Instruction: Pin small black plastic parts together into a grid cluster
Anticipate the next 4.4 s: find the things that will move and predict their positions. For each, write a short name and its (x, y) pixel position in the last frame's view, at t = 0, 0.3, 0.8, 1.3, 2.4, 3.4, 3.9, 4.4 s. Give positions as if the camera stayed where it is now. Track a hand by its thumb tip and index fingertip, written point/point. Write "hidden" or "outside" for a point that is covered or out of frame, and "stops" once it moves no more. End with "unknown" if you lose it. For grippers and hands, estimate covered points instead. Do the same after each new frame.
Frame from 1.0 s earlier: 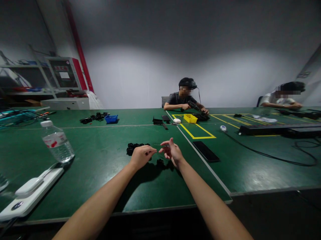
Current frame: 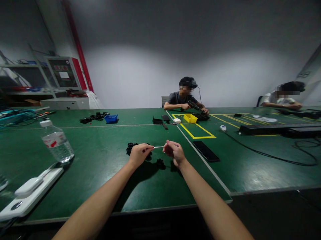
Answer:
thin metal tool with purple handle: (164, 147) (163, 147) (163, 148) (163, 149) (163, 150) (163, 153) (164, 150) (164, 149)
right hand: (166, 140)/(165, 147) (165, 141)/(164, 149) (163, 142)/(162, 150) (162, 144)/(161, 151) (158, 147)/(159, 154) (155, 153)/(156, 158) (158, 146)/(159, 153) (160, 145)/(160, 153)

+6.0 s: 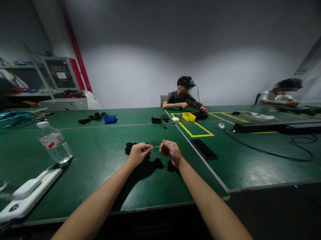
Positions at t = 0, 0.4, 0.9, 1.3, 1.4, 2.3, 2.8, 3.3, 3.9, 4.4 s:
left hand: (153, 148)/(153, 148) (152, 148)/(152, 148) (152, 149)/(152, 150) (152, 148)/(152, 149) (152, 147)/(151, 148) (153, 148)/(153, 147) (153, 147)/(153, 146) (151, 145)/(152, 141) (154, 149)/(157, 146) (161, 168)/(161, 160)
right hand: (162, 140)/(161, 148) (162, 140)/(161, 148) (155, 148)/(157, 155) (161, 141)/(161, 150) (162, 140)/(161, 149) (163, 140)/(161, 148) (161, 142)/(159, 148) (156, 148)/(154, 149) (161, 142)/(159, 145) (161, 140)/(161, 145)

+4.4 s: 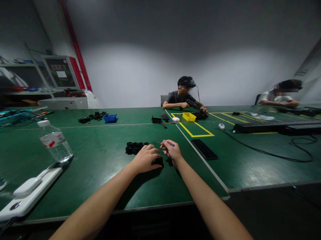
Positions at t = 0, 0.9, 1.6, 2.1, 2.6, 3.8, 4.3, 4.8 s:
thin metal tool with purple handle: (167, 143) (164, 144) (164, 146) (164, 148) (164, 149) (161, 152) stops
small black plastic part: (157, 161) (149, 151) (150, 150) (151, 152) stops
left hand: (162, 168)/(162, 159) (154, 153)/(156, 145) (153, 153)/(156, 146) (153, 154)/(155, 148) (153, 155)/(156, 149) (154, 157)/(157, 151) stops
right hand: (162, 140)/(162, 145) (167, 138)/(167, 146) (159, 144)/(160, 153) (157, 147)/(160, 156) (157, 147)/(160, 156) (154, 152)/(158, 160) stops

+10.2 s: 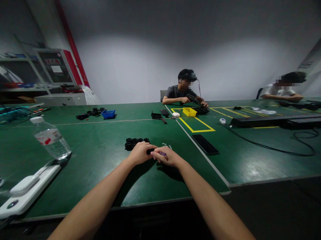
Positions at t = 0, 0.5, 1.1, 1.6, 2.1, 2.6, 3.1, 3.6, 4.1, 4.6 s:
thin metal tool with purple handle: (160, 153) (161, 151) (163, 147) (163, 147) (163, 148) stops
right hand: (151, 153)/(155, 161) (151, 152)/(156, 158) (155, 146)/(156, 153) (155, 145)/(158, 149) (154, 146)/(158, 153) (154, 148)/(158, 154) stops

